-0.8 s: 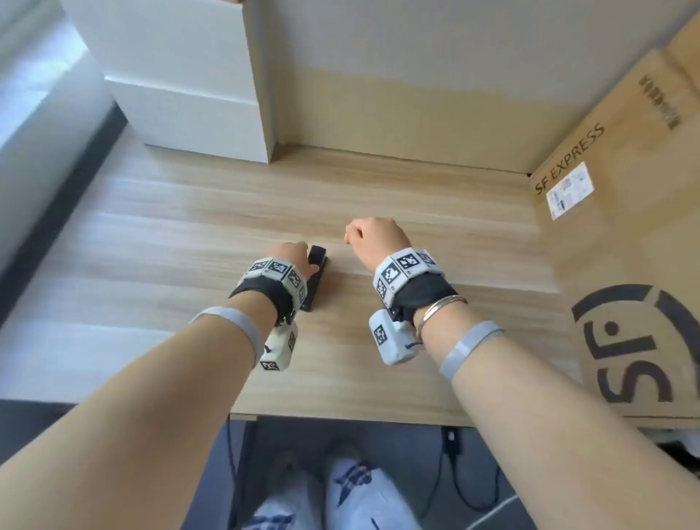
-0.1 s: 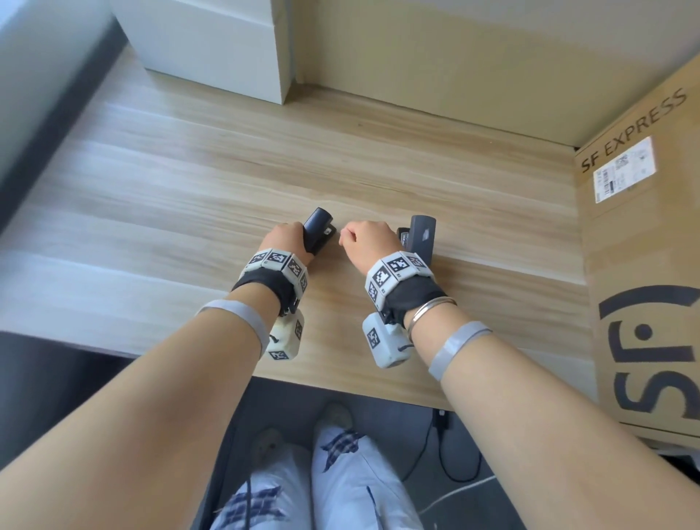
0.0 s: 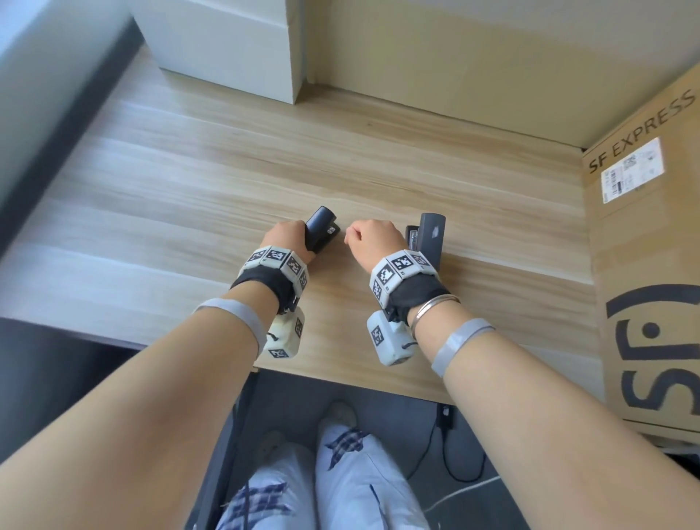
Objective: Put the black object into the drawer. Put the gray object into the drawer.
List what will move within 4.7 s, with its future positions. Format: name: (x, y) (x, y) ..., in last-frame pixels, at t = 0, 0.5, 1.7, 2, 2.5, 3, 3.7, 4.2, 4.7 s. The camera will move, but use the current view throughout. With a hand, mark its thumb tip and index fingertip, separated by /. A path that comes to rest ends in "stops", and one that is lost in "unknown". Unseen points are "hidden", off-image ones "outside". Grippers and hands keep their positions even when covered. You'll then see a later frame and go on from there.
small black stapler: (319, 229) (180, 272) (127, 401) (133, 400) (120, 400) hidden hidden hidden hidden
gray stapler: (429, 242) (429, 242) (429, 242) (429, 242) (429, 242) (429, 242) (419, 253) (414, 238) (363, 238)
left hand: (306, 251)/(300, 242) (175, 298)/(164, 284) (131, 422)/(117, 414) (134, 420)/(123, 409) (116, 412)/(116, 404) (161, 342)/(170, 341) (431, 257)/(407, 240) (423, 263)/(403, 245) (361, 267)/(348, 245)
right hand: (357, 227)/(349, 243) (252, 264)/(257, 279) (171, 381)/(181, 391) (172, 379)/(181, 389) (168, 383)/(175, 394) (205, 343)/(210, 357) (440, 301)/(430, 317) (446, 293)/(435, 303) (406, 288)/(398, 301)

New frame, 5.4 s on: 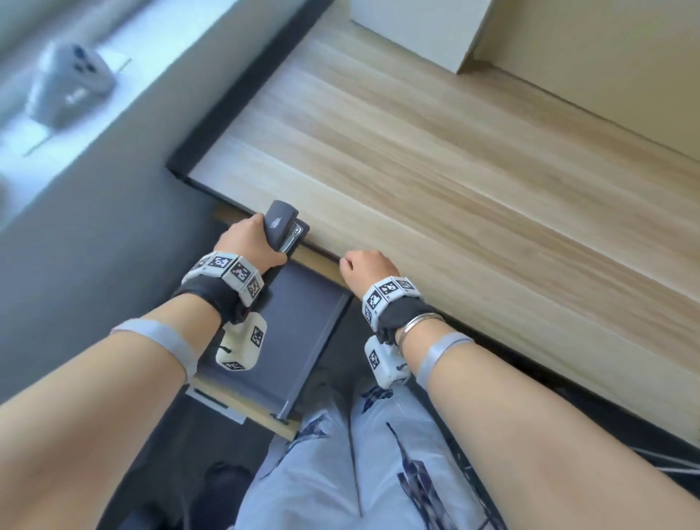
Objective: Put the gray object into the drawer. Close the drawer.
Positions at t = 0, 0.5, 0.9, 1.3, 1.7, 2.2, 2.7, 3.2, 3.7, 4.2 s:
gray stapler: (281, 231) (262, 292) (280, 297) (288, 298) (287, 298) (274, 308) (274, 308) (274, 308) (274, 308) hidden
gray drawer with wooden front: (279, 333) (279, 333) (279, 333) (279, 333) (279, 333) (279, 333) (243, 341) (254, 329) (272, 292) (283, 271)
left hand: (283, 257)/(267, 237) (261, 313)/(250, 300) (279, 318)/(269, 304) (285, 321)/(276, 302) (287, 324)/(273, 305) (224, 347)/(220, 344) (210, 398)/(202, 403) (225, 397)/(222, 398) (257, 336)/(259, 335) (277, 302)/(271, 297)
right hand: (348, 259)/(344, 271) (314, 296)/(313, 308) (322, 304)/(323, 318) (325, 304)/(326, 317) (326, 302)/(327, 317) (314, 296)/(316, 311) (301, 309)/(306, 324) (316, 287)/(319, 302) (360, 235)/(363, 251) (390, 239)/(390, 246)

